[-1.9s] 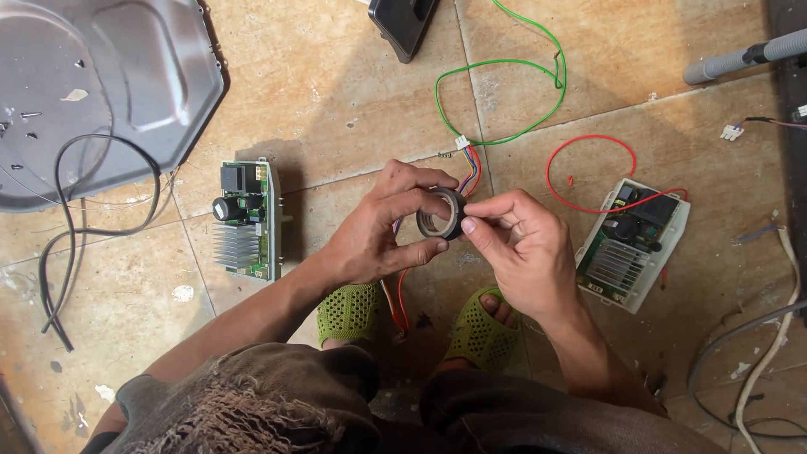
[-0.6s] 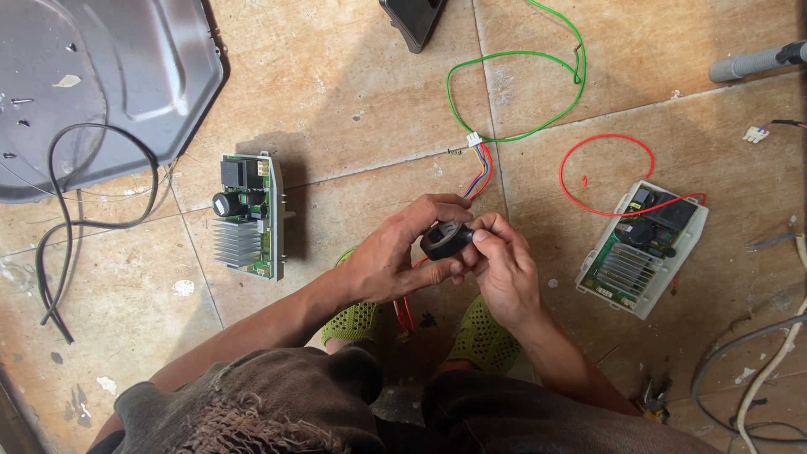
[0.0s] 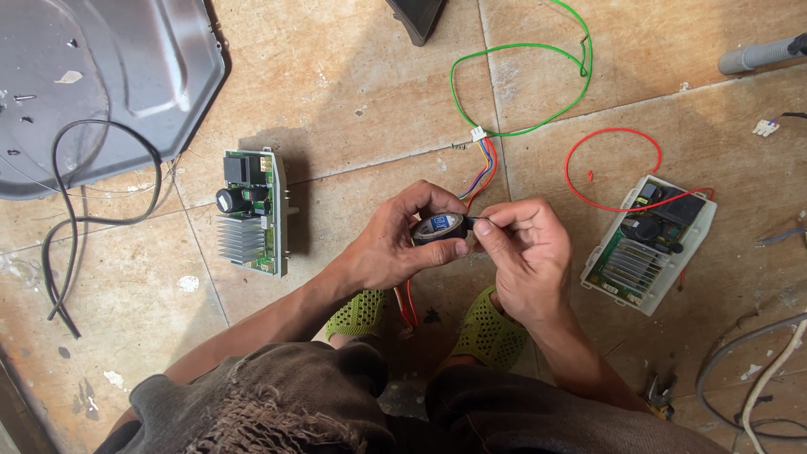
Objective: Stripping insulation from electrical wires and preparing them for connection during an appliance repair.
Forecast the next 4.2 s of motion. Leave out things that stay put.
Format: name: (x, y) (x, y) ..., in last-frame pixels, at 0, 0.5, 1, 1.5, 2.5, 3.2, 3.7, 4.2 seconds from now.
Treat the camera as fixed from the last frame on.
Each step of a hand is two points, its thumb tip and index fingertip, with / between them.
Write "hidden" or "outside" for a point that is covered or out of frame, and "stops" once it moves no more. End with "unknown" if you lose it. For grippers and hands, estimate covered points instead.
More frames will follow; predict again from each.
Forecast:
roll of black electrical tape: (439, 228) (423, 224) (403, 227) (410, 253) (330, 308) (375, 222) (392, 190) (392, 190)
strip of black electrical tape: hidden (470, 224) hidden hidden hidden (550, 311) (560, 285) (553, 261)
left hand: (469, 255)/(465, 216) (446, 246)/(446, 217) (423, 257)/(422, 214) (424, 291)/(421, 244) (310, 330)/(277, 287) (454, 159)/(450, 157) (208, 97)/(209, 97) (8, 96)/(12, 93)
right hand: (482, 222)/(492, 221) (491, 218)/(503, 218) (476, 226)/(491, 203) (429, 269)/(437, 248) (546, 311)/(573, 314) (531, 328)/(547, 311) (553, 294)/(559, 283) (546, 274)/(555, 259)

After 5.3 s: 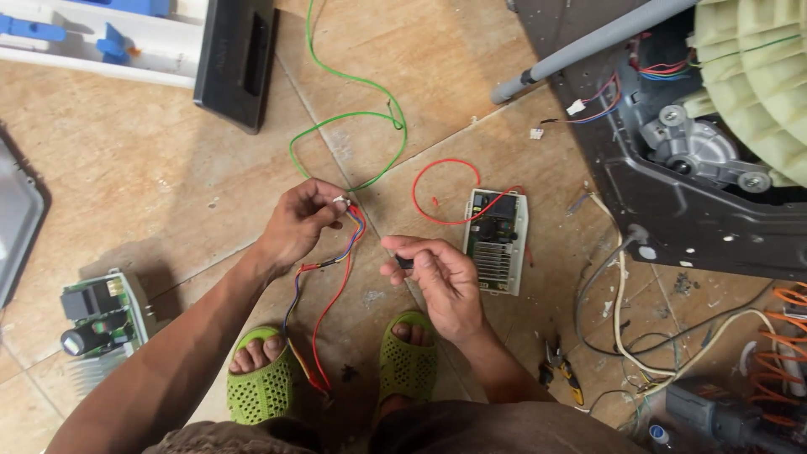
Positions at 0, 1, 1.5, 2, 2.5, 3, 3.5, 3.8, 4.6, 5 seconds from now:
multicolored wire harness with white connectors: (323, 275) (333, 305) (333, 305) (333, 306) (342, 298) (347, 293) (343, 297) (345, 297) (349, 297) (340, 304)
strip of black electrical tape: (403, 261) (371, 259) (372, 269) (366, 273) (348, 271) (340, 269) (360, 265) (360, 264) (363, 254) (353, 254)
left hand: (344, 206)/(344, 198) (330, 275)/(326, 236) (337, 283)/(327, 264) (336, 282)/(315, 246) (338, 276)/(314, 249) (342, 278)/(334, 270) (327, 280)/(329, 277) (330, 277)/(329, 276) (328, 268)/(328, 271) (329, 273)/(329, 266)
right hand: (422, 254)/(401, 252) (352, 267)/(365, 244) (351, 278)/(374, 264) (354, 290)/(375, 267) (348, 273)/(377, 252) (348, 264)/(375, 252) (337, 277)/(358, 251) (335, 275)/(348, 252) (347, 258)/(348, 261) (333, 277)/(336, 258)

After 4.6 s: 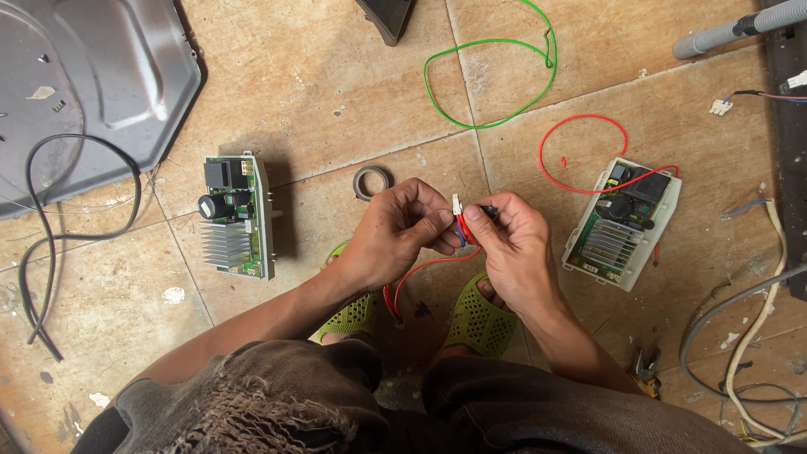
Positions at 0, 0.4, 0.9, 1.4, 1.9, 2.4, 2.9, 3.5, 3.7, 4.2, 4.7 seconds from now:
multicolored wire harness with white connectors: (454, 250) (445, 255) (442, 248) (443, 256) (436, 258) (428, 265) (429, 259) (445, 241) (447, 232) (443, 239) (423, 258)
strip of black electrical tape: (487, 211) (479, 207) (480, 202) (486, 203) (464, 208) (462, 220) (461, 229) (451, 232) (453, 224) (445, 225) (454, 225)
left hand: (448, 215)/(446, 218) (451, 221)/(451, 213) (451, 214)/(455, 183) (450, 209)/(450, 179) (447, 214)/(432, 189) (450, 212)/(440, 183) (456, 218)/(444, 192) (452, 224)/(457, 203) (446, 221)/(472, 188) (435, 231)/(458, 158) (444, 234)/(450, 148)
right hand: (469, 209)/(468, 213) (451, 226)/(459, 207) (451, 222)/(457, 207) (460, 218)/(457, 218) (454, 221)/(455, 211) (458, 215)/(459, 207) (460, 228)/(464, 216) (453, 225)/(472, 199) (459, 212)/(483, 192) (449, 227)/(477, 201) (460, 223)/(485, 200)

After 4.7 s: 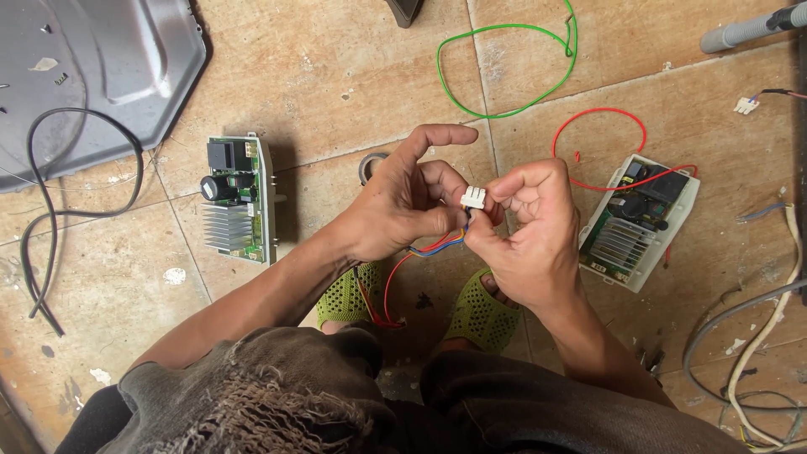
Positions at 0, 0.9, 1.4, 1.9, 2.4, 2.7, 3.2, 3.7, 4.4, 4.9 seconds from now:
multicolored wire harness with white connectors: (435, 247) (446, 244) (435, 240) (429, 251) (435, 238) (426, 236) (433, 243) (441, 243) (447, 248) (451, 230)
strip of black electrical tape: (469, 214) hidden hidden (465, 215) (469, 206) (464, 191) (470, 197) (473, 199) (475, 194) (474, 192)
left hand: (459, 223)/(469, 133) (459, 227)/(473, 184) (464, 199)/(467, 197) (467, 216)/(460, 196) (462, 198)/(461, 190) (458, 182)/(451, 178) (468, 193)/(460, 188) (468, 193)/(466, 183) (469, 187)/(461, 187) (464, 190)/(461, 176)
right hand: (475, 213)/(504, 190) (481, 204)/(519, 194) (472, 209)/(504, 194) (463, 220)/(466, 199) (477, 210)/(480, 205) (459, 207)/(458, 202) (465, 209)/(464, 204) (472, 207)/(474, 204) (483, 195)/(479, 199) (480, 197)/(476, 186)

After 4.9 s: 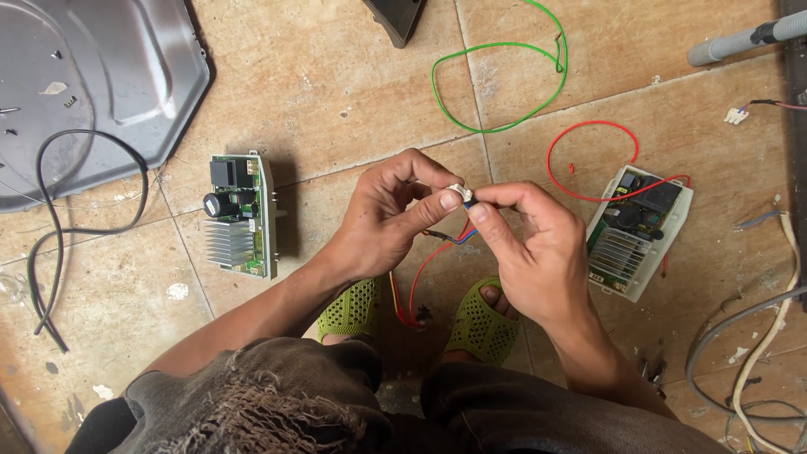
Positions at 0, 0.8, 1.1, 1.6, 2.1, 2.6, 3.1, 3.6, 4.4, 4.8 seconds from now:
multicolored wire harness with white connectors: (448, 240) (451, 254) (448, 258) (437, 258) (453, 264) (457, 263) (458, 247) (464, 244) (460, 248) (394, 191)
strip of black electrical tape: (469, 202) (467, 199) (461, 197) (452, 193) (463, 186) (462, 181) (461, 172) (460, 171) (462, 177) (365, 108)
left hand: (459, 200)/(457, 186) (457, 193)/(455, 190) (457, 189)/(452, 188) (446, 177)/(440, 182) (443, 172)/(446, 173) (437, 169)/(440, 176) (438, 158)/(447, 167) (438, 162)/(446, 171) (438, 167)/(445, 175) (342, 93)/(347, 100)
right hand: (475, 207)/(472, 196) (479, 202)/(472, 212) (470, 202)/(462, 209) (455, 210)/(459, 210) (472, 194)/(465, 204) (470, 187)/(464, 195) (436, 225)/(448, 194) (459, 212)/(459, 190) (453, 224)/(456, 193) (650, 152)/(643, 153)

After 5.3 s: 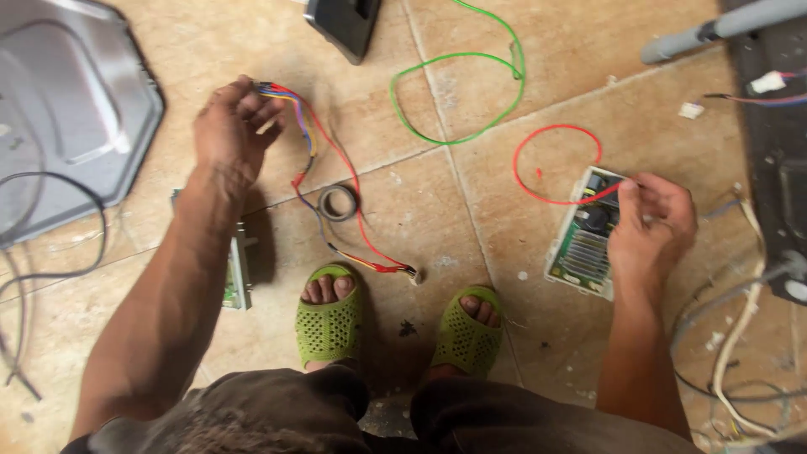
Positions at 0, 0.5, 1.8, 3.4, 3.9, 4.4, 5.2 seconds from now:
multicolored wire harness with white connectors: (322, 183) (324, 188) (314, 167) stops
strip of black electrical tape: (265, 88) (292, 93) (299, 88) stops
long red wire: (557, 165) (548, 177) (458, 254) (376, 38) (425, 208) (513, 368) (592, 345)
left hand: (238, 83)/(246, 80) (267, 89)/(273, 91) (427, 274)/(419, 268) outside outside (496, 264)/(467, 230) (420, 271)/(413, 277)
right hand: (630, 188)/(641, 181) (596, 199)/(612, 203) (540, 226)/(529, 223) unknown

